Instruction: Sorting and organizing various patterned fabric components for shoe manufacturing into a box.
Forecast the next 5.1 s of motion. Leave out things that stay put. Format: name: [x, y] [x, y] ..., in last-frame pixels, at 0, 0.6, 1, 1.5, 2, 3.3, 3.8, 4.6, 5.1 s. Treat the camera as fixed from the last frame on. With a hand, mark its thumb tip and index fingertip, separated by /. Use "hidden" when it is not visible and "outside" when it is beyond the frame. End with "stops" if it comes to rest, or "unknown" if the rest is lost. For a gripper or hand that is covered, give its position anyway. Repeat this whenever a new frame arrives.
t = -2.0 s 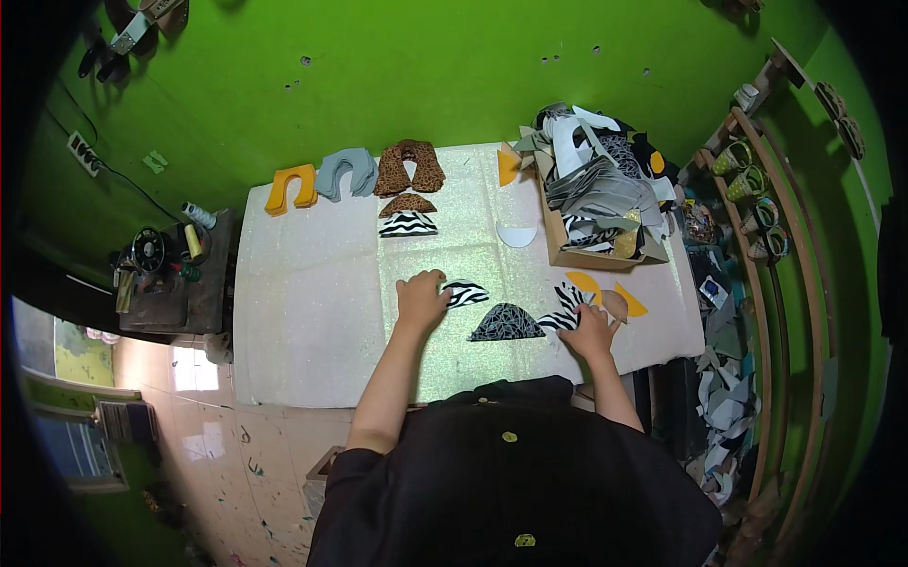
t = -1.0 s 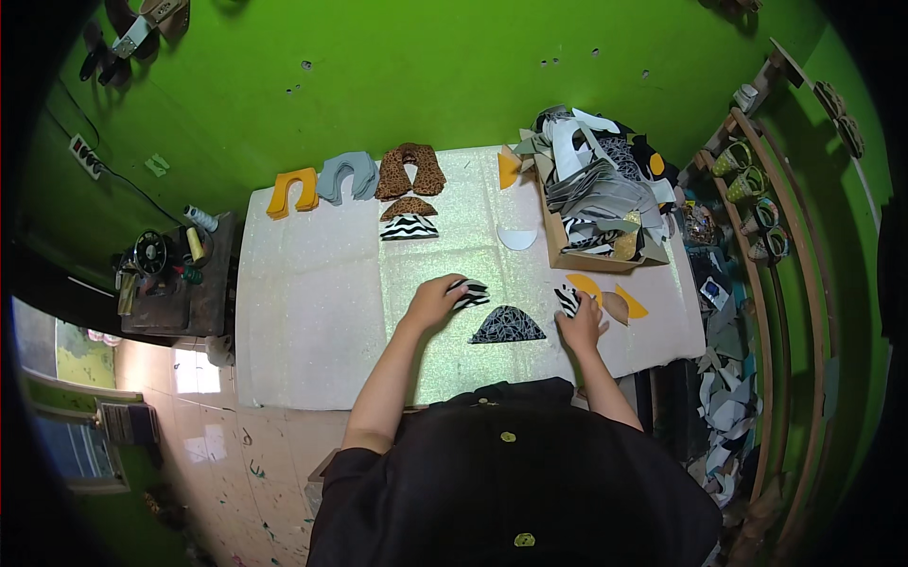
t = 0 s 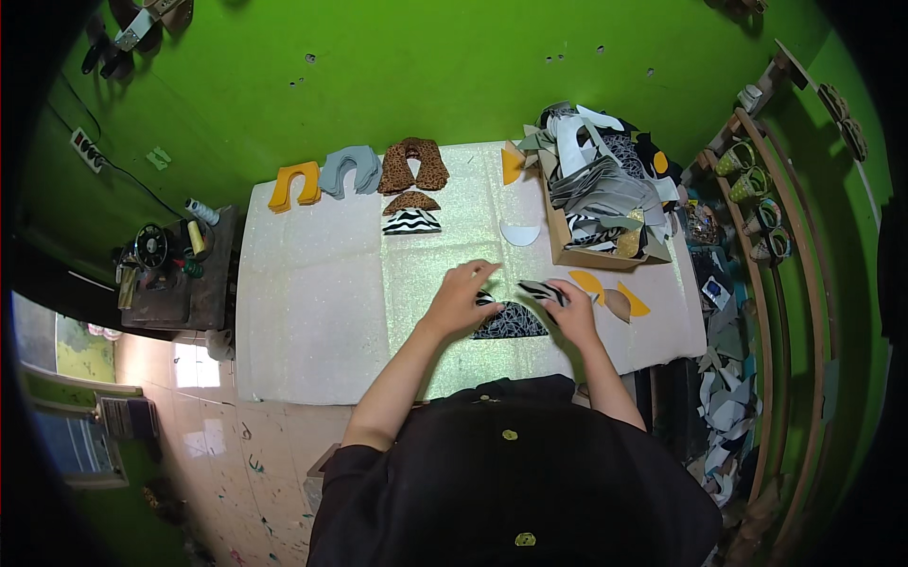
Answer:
zebra-print half-round piece: [541, 292] [467, 291] stops
zebra-print pieces with grey backing: hidden [578, 305] [574, 310] [570, 316] [577, 314] [497, 296] [487, 300] [485, 292] [460, 319]
left hand: [498, 306]/[495, 267] [453, 300]/[445, 302] [472, 317]/[453, 273] [472, 314]/[462, 280] [501, 301]/[495, 273] [474, 306]/[472, 306] [467, 312]/[465, 314] [476, 308]/[470, 292] [455, 290]/[481, 305]
right hand: [545, 304]/[548, 286] [484, 282]/[487, 270] [553, 306]/[570, 283] [580, 332]/[579, 298] [584, 312]/[581, 309] [523, 306]/[529, 299] [500, 299]/[499, 289] [490, 297]/[496, 283] [478, 315]/[480, 304]

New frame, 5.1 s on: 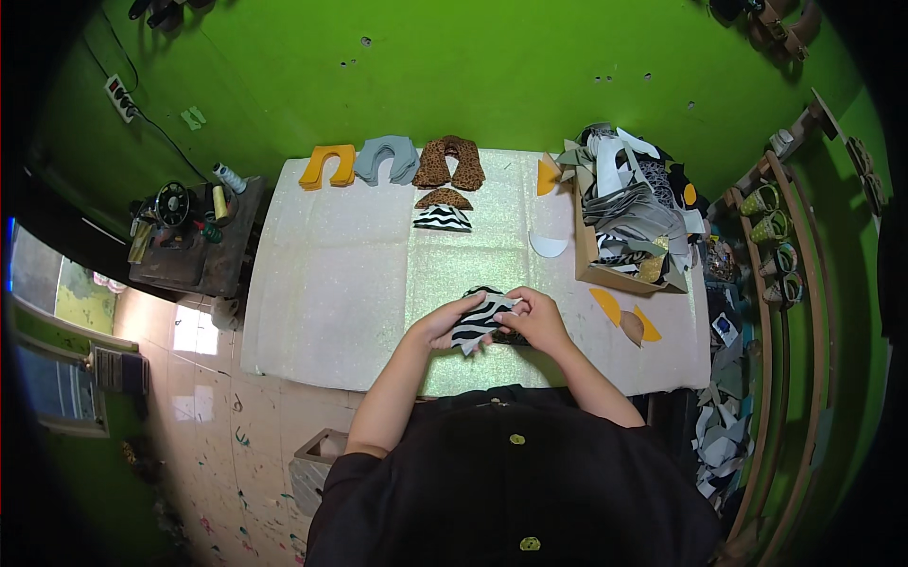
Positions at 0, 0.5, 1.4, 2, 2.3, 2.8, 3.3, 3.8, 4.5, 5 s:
stack of zebra-print half-round pieces: [486, 297] [486, 297] [486, 297] [484, 289] [483, 288] [482, 292] [482, 292] [469, 285] [446, 220] [444, 216]
zebra-print pieces with grey backing: [482, 319] [501, 319] [486, 296] hidden hidden hidden hidden hidden hidden hidden
left hand: [480, 290]/[503, 309] [439, 280]/[458, 279] [475, 309]/[465, 292] [480, 309]/[472, 296] [478, 306]/[472, 288] [477, 305]/[476, 286] [475, 303]/[477, 287] [447, 288]/[444, 281] [428, 221]/[423, 214] [431, 230]/[421, 217]
right hand: [499, 318]/[502, 308] [528, 314]/[526, 305] [501, 308]/[511, 294] [491, 308]/[490, 297] [487, 309]/[490, 283] [490, 305]/[488, 293] [492, 301]/[485, 286] [483, 294]/[486, 283] [456, 234]/[469, 230] [503, 271]/[519, 255]

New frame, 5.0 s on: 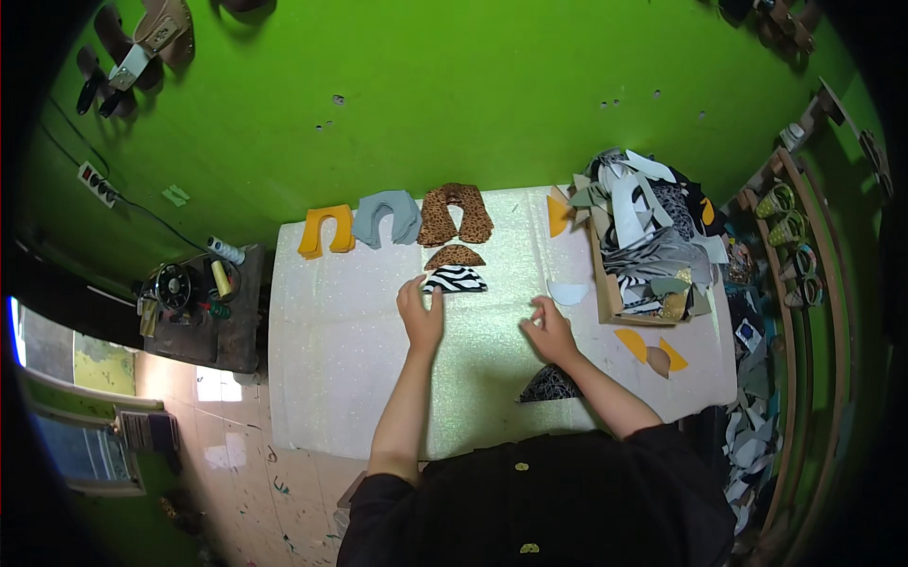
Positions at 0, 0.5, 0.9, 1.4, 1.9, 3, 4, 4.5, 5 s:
black floral-patterned half-round stack: [550, 386] [556, 383] [547, 378] [461, 317] [462, 315] [463, 316] [496, 212] [516, 203] [511, 204]
left hand: [442, 294]/[430, 281] [538, 394]/[518, 376] [530, 395]/[513, 379] [451, 332]/[429, 310] [457, 351]/[445, 339] [461, 331]/[430, 327] [483, 221]/[470, 215] [503, 218]/[499, 200] [561, 331]/[558, 313]
right hand: [523, 325]/[536, 303] [568, 392]/[584, 379] [554, 387]/[568, 377] [478, 328]/[492, 315] [540, 359]/[549, 343] [580, 364]/[582, 353] [541, 350]/[545, 329] [542, 346]/[546, 328] [590, 335]/[594, 321]

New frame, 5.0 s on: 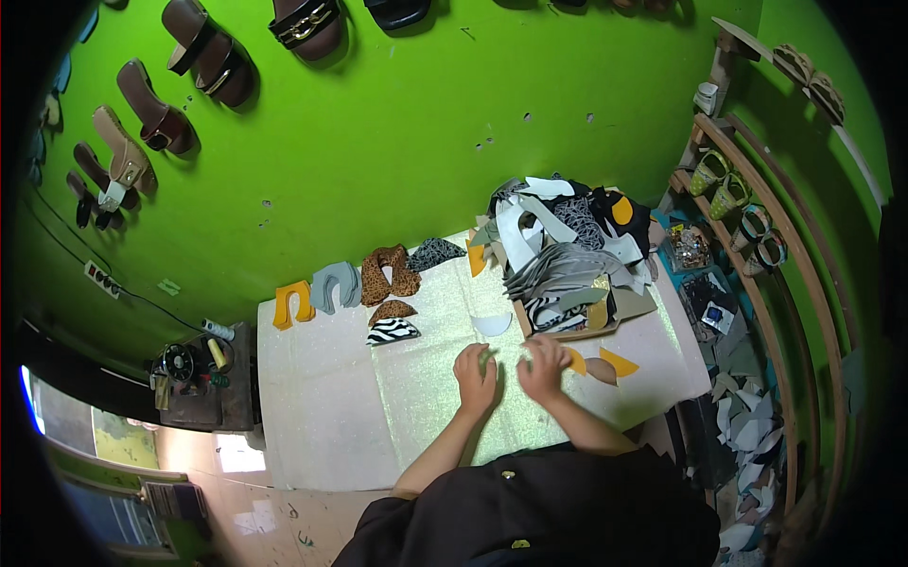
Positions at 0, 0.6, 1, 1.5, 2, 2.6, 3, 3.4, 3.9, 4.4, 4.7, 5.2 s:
gold piece with beige backing: [597, 315] [591, 290] [605, 281] hidden hidden hidden hidden hidden hidden hidden hidden hidden
zebra-print U-shaped piece: [548, 312] [548, 312] [548, 312] [548, 312] [558, 317] [556, 313] [547, 314] [543, 328] [485, 400] [489, 406] [485, 414] [488, 393]
left hand: [491, 361]/[486, 345] [529, 363]/[531, 335] [538, 352]/[533, 329] [553, 323]/[551, 311] [532, 316]/[524, 308] [540, 333]/[538, 323] [526, 332]/[529, 330] [522, 363]/[523, 369] [480, 431]/[472, 430] [485, 417]/[473, 403] [481, 420]/[470, 409] [489, 406]/[468, 390]
right hand: [524, 360]/[524, 346] [587, 293]/[589, 289] [605, 287]/[612, 272] [582, 319]/[582, 292] [590, 321]/[586, 308] [578, 322]/[577, 302] [578, 315]/[575, 309] [584, 333]/[576, 321] [538, 417]/[523, 409] [513, 409]/[504, 378] [497, 420]/[496, 405] [503, 401]/[500, 373]

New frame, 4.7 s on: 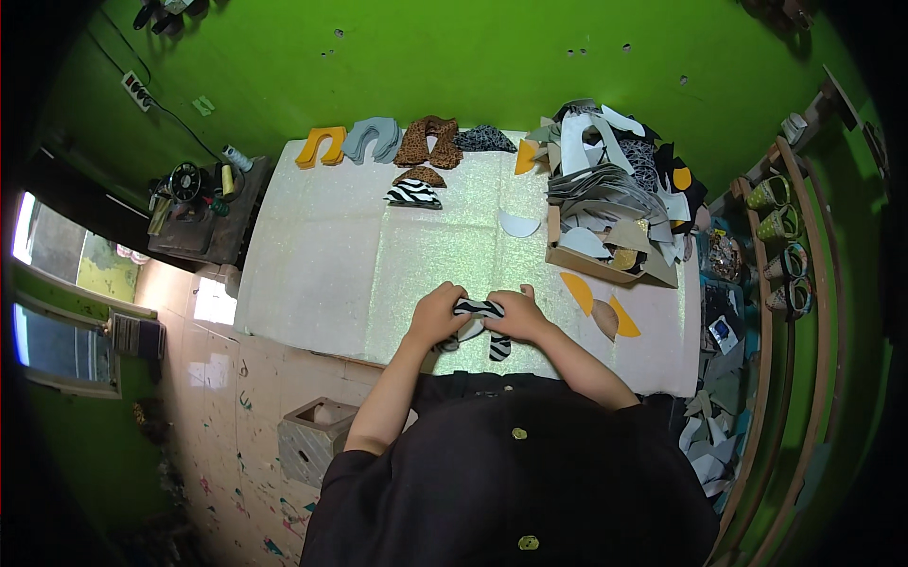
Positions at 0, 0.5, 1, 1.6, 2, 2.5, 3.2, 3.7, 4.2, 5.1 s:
zebra-print U-shaped piece: [478, 308] [489, 288] [500, 287] [500, 287] [500, 287] [500, 287] [500, 287] [500, 287] [500, 287] [489, 287]
zebra-print U-shaped piece: hidden hidden hidden [603, 210] [613, 221] [654, 193] [549, 292] [514, 268] [509, 301] [488, 288]
left hand: [469, 317]/[463, 302] [482, 307]/[468, 282] [477, 315]/[476, 288] [481, 310]/[477, 283] [481, 308]/[478, 280] unknown
right hand: [484, 324]/[489, 309] [498, 308]/[506, 278] [498, 316]/[504, 288] [600, 217]/[603, 202] [628, 209]/[628, 204] [649, 188]/[680, 181] [540, 263]/[539, 217] [519, 293]/[515, 252] [513, 302]/[509, 292] [490, 303]/[492, 296]

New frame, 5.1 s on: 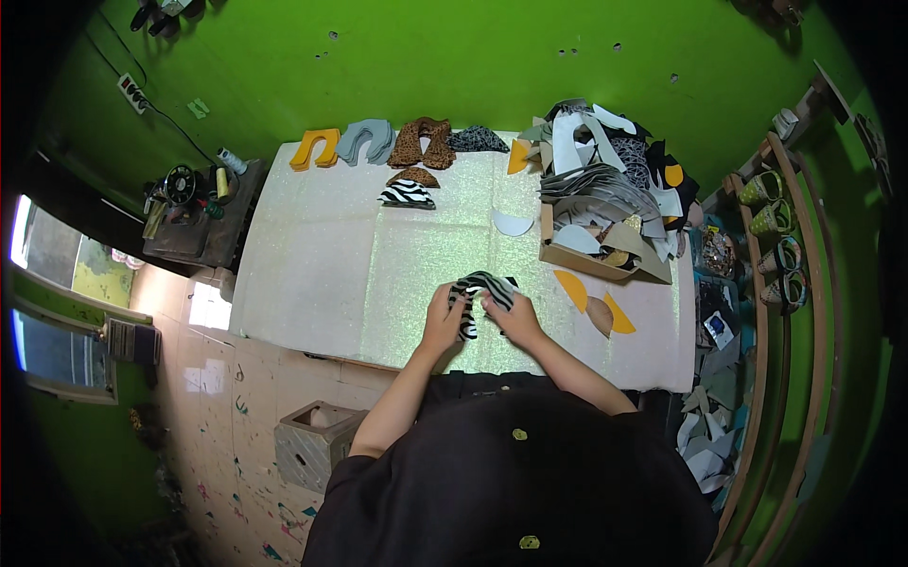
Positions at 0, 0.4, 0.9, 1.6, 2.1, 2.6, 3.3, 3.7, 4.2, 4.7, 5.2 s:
zebra-print U-shaped piece: [485, 281] [486, 282] [485, 279] [505, 283] [505, 283] [505, 283] [505, 283] hidden hidden hidden hidden
zebra-print U-shaped piece: hidden hidden hidden hidden [600, 212] [551, 235] [486, 272] [493, 277] stops
left hand: [465, 297]/[465, 288] [472, 302]/[451, 281] [474, 314]/[447, 284] [481, 295]/[485, 279] [492, 282]/[493, 268] [536, 264]/[532, 244] [472, 282]/[462, 267] [469, 304]/[457, 287] [470, 304]/[467, 284] [473, 310]/[473, 294] [475, 305]/[474, 291]
right hand: [487, 301]/[488, 294] [500, 301]/[522, 274] [500, 311]/[519, 280] [502, 306]/[505, 282] [606, 226]/[612, 214] [563, 275]/[566, 270] [519, 300]/[520, 301] [523, 299]/[527, 291] [523, 306]/[518, 299] [606, 220]/[615, 205] [619, 224]/[621, 222]

